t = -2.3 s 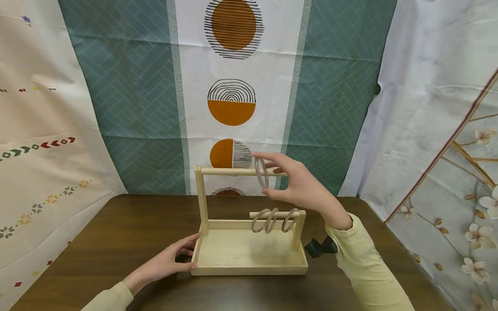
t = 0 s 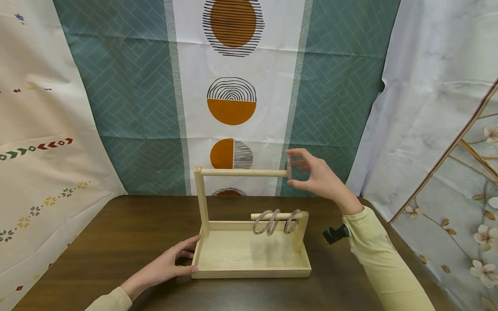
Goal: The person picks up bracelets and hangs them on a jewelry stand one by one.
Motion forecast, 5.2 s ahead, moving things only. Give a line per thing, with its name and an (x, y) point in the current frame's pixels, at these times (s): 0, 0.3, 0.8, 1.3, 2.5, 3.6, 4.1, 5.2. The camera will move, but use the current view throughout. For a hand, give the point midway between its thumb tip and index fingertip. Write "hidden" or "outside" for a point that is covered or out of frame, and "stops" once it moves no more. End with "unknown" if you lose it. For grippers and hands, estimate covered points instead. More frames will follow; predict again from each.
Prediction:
pale pinkish-gray bangle bracelet: (289, 168) (286, 168) (279, 170) (268, 171) (241, 176) (237, 179) stops
right hand: (286, 168) (283, 168) (276, 172) (265, 171) (238, 177) (234, 182) stops

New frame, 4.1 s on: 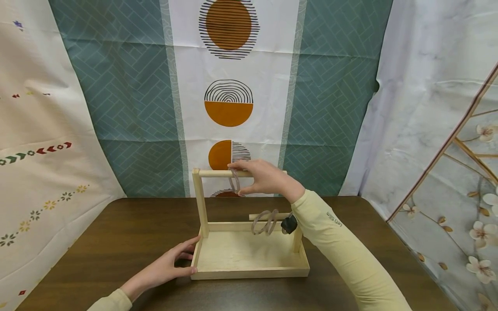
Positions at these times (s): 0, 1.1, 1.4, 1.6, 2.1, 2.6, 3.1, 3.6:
right hand: (230, 181) (231, 181) (231, 182) (231, 182) (232, 182) (234, 180) (249, 178) (269, 191)

